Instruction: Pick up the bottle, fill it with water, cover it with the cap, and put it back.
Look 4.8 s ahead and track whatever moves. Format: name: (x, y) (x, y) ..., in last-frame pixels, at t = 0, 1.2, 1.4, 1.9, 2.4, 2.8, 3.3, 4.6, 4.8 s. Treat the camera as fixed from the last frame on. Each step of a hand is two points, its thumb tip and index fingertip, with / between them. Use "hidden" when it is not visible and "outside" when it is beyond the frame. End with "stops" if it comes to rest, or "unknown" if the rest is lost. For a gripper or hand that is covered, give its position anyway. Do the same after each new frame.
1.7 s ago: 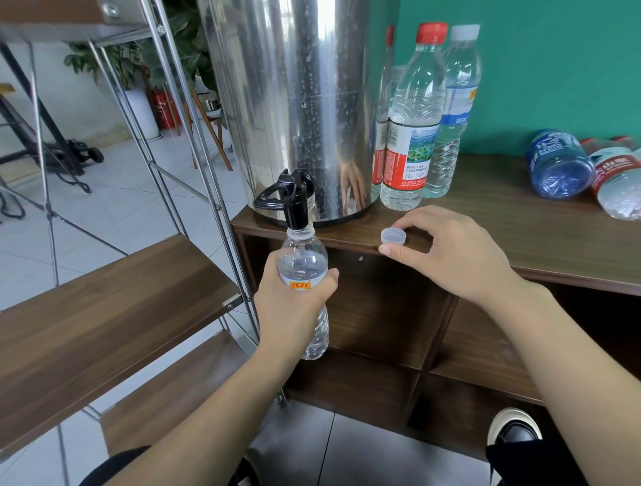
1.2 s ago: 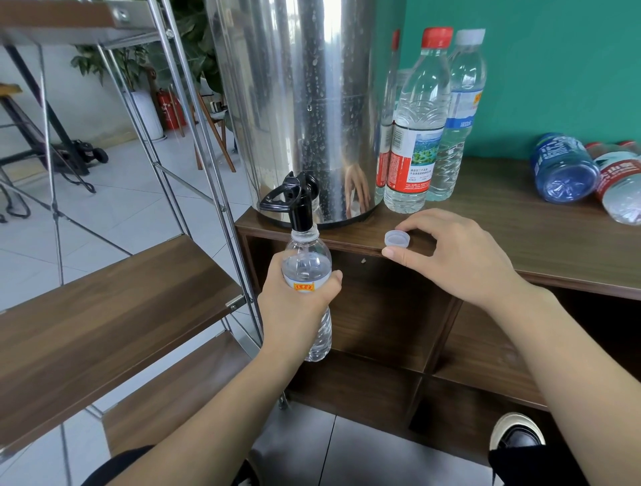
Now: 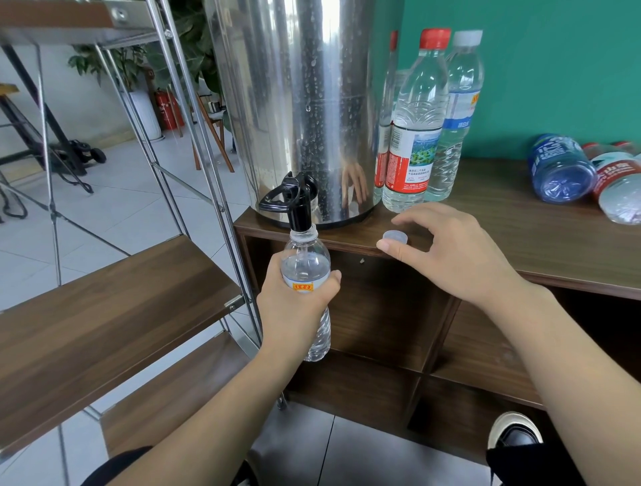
black dispenser tap lever: (275, 198) (283, 198) (282, 198) (282, 198) (280, 197) (279, 197) (279, 195) (281, 174) (288, 155)
right hand: (384, 239)/(392, 223) (283, 209)/(283, 191) (282, 210)/(285, 190) (285, 208)/(288, 189) (283, 207)/(286, 191) (282, 205)/(288, 190) (283, 202)/(288, 186) (285, 166)/(298, 172) (290, 151)/(293, 155)

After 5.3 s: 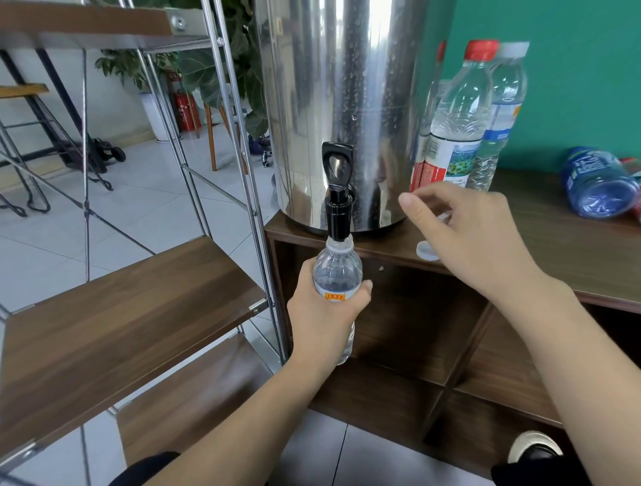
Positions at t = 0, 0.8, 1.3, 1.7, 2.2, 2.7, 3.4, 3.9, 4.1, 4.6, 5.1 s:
clear water bottle with blue and yellow label: (338, 298) (337, 311) (355, 329) (368, 339) (377, 339) (384, 346) (428, 343) (510, 214) (558, 153) (556, 159) (550, 160)
white bottle cap: (427, 251) (396, 252) (371, 262) (388, 281) (396, 281) (411, 287) (478, 182) (536, 90) (601, 27) (589, 55) (596, 54)
left hand: (369, 282)/(339, 263) (372, 298)/(338, 273) (391, 318)/(358, 288) (405, 334)/(373, 296) (412, 335)/(381, 297) (420, 345)/(389, 300) (457, 336)/(422, 303) (568, 195)/(508, 156) (627, 132)/(567, 104) (585, 169)/(543, 143) (456, 250)/(440, 249)
right hand: (405, 194)/(406, 204) (381, 267)/(380, 237) (362, 284)/(362, 250) (375, 299)/(360, 272) (390, 292)/(377, 270) (389, 296)/(408, 285) (420, 264)/(463, 275) (527, 263)/(530, 261) (552, 264)/(550, 260) (558, 259)/(557, 253) (507, 246)/(504, 222)

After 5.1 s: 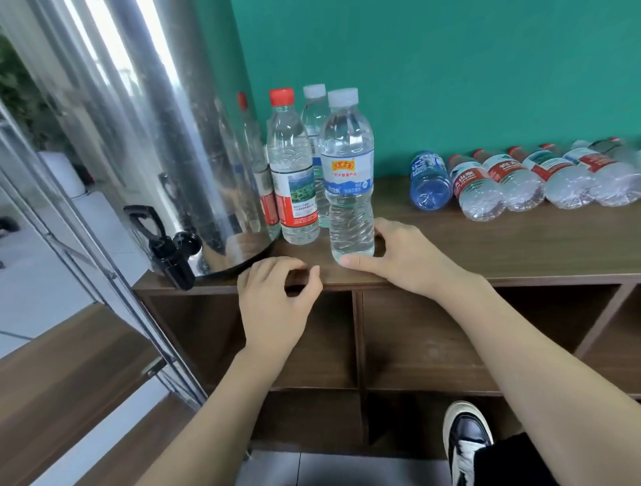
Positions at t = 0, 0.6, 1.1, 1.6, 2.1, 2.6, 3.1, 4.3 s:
clear water bottle with blue and yellow label: (349, 180) (334, 168) stops
white bottle cap: (343, 97) (329, 93) stops
blue plastic drink bottle: (430, 180) (430, 180) (430, 180) (419, 177) (387, 220) (378, 232) (352, 256) (251, 364)
blue bottle cap: hidden hidden hidden hidden (398, 186) (418, 195) (410, 208) (289, 289)
left hand: (311, 268)/(304, 269) (312, 267)/(309, 269) (313, 266)/(310, 268) (314, 266)/(310, 267) (323, 272)/(308, 255) (391, 268)/(360, 220) (340, 303)/(306, 264) (275, 377)/(267, 324)
right hand: (341, 258)/(351, 233) (331, 230)/(346, 222) (344, 232)/(363, 213) (390, 205)/(407, 183) (368, 246)/(369, 222) (418, 255)/(420, 234) (409, 233)/(421, 198) (263, 278)/(297, 299)

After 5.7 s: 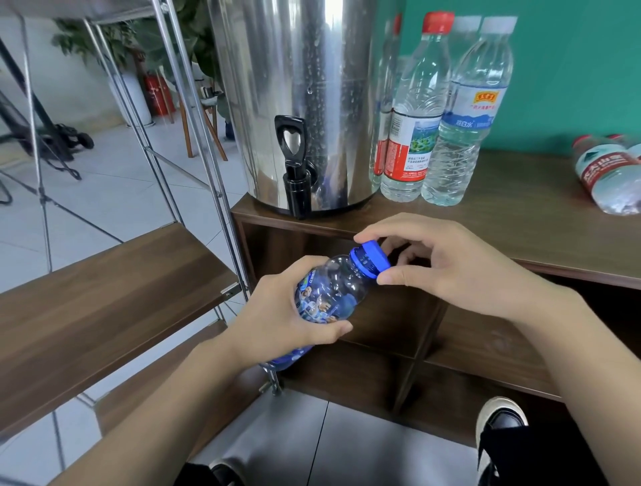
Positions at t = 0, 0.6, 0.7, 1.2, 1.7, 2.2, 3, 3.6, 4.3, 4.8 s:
blue plastic drink bottle: (322, 301) (315, 297) (310, 291) (301, 272) (302, 271) (303, 268) stops
blue bottle cap: (376, 256) (391, 224) (386, 222) stops
black dispenser tap lever: (290, 138) (290, 138) (290, 138) (290, 138) (282, 141) (277, 181) stops
left hand: (348, 328)/(338, 267) (348, 295)/(310, 259) (342, 286)/(301, 253) (335, 265)/(295, 232) (337, 262)/(296, 226) (337, 262)/(296, 226) (338, 254)/(303, 230) (340, 251)/(304, 225) stops
right hand: (382, 279)/(361, 243) (379, 240)/(395, 215) (376, 238)/(392, 209) (317, 161)/(324, 142) (279, 135)/(274, 125) (319, 184)/(315, 165) (377, 223)/(387, 210) (377, 227)/(386, 216) stops

